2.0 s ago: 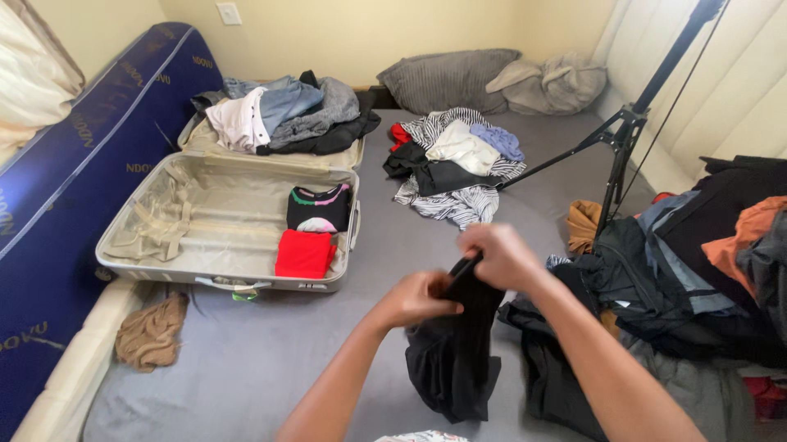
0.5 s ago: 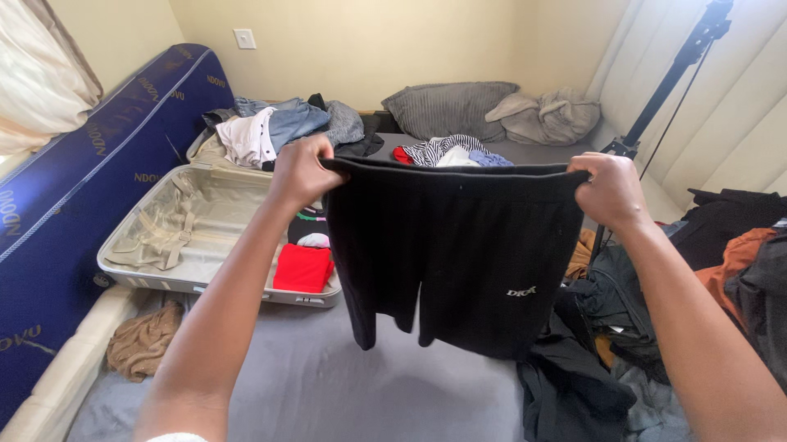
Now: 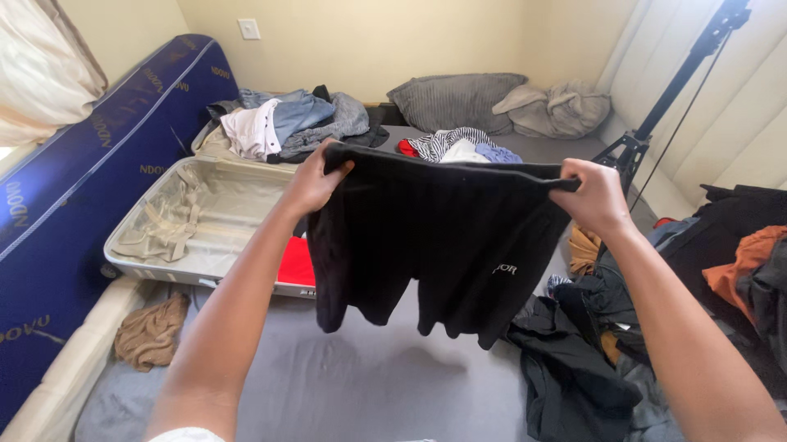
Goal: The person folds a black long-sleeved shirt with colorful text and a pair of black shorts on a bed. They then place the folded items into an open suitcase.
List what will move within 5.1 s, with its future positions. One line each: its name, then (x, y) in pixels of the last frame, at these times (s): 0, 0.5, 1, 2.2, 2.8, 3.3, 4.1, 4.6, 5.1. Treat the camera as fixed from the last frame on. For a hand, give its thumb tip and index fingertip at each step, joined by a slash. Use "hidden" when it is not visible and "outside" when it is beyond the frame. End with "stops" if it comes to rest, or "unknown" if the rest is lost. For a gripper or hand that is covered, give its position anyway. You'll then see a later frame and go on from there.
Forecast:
black Dior shorts: (433, 243) (438, 263) (438, 339) (409, 373) (412, 378) (408, 378) (413, 373) (407, 357) (410, 369)
left hand: (355, 164)/(348, 152) (338, 186)/(332, 192) (335, 268)/(339, 264) (317, 441)/(318, 439) outside outside (306, 427)/(312, 411) (261, 411)/(274, 398) (256, 418)/(267, 411)
right hand: (551, 196)/(567, 184) (583, 196)/(577, 180) (573, 313)/(549, 288) outside outside outside outside/(363, 436) outside/(367, 434) outside

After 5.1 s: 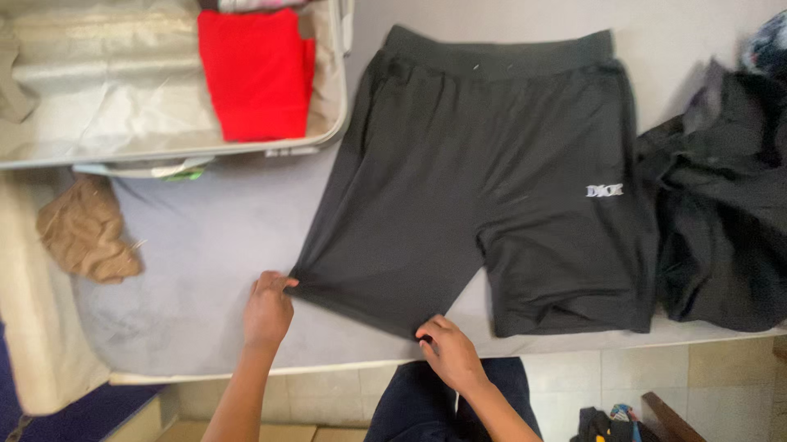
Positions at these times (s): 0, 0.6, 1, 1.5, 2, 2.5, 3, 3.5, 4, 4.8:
black Dior shorts: (486, 184) (482, 181) (485, 185) (485, 187) (493, 180) (486, 181) (472, 180) (478, 174) (476, 178) (391, 176)
left hand: (282, 293)/(293, 279) (529, 317)/(535, 300) (505, 341)/(515, 332) (532, 295)/(533, 295) (520, 244)/(479, 184) (527, 259)/(473, 185) (657, 273)/(635, 215) (624, 322)/(640, 270) (489, 317)/(494, 289) (313, 273)/(310, 276)
right hand: (427, 339)/(422, 331) (615, 315)/(616, 294) (646, 322)/(641, 317) (592, 271)/(584, 266) (570, 125)/(588, 81) (530, 130)/(537, 86) (591, 70)/(621, 47) (602, 57)/(621, 57) (589, 42)/(592, 2) (416, 70)/(424, 27)

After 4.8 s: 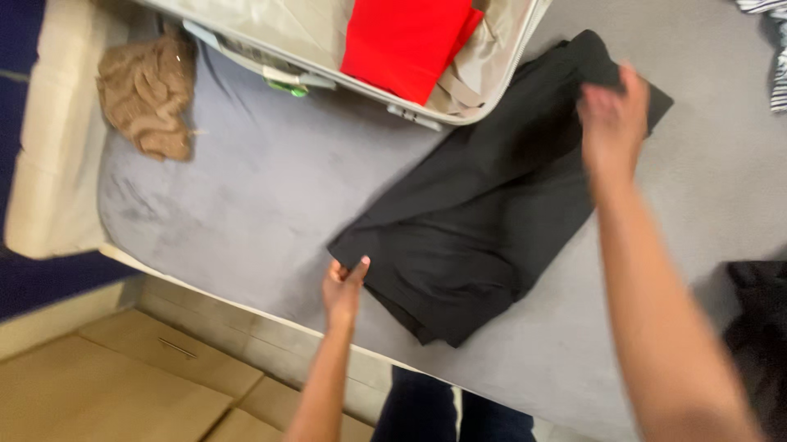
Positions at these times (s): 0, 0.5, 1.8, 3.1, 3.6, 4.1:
black Dior shorts: (498, 203) (507, 198) (504, 197) (568, 233) (559, 226) (564, 226)
left hand: (366, 259)/(358, 258) (375, 230)/(353, 215) (376, 238)/(355, 242) (544, 283)/(557, 247) (513, 223)/(471, 166) (504, 193)/(491, 177)
right hand: (588, 107)/(623, 65) (458, 317)/(455, 324) (464, 322)/(474, 325) (562, 284)/(587, 261) (606, 235)/(660, 216) (667, 237)/(684, 237)

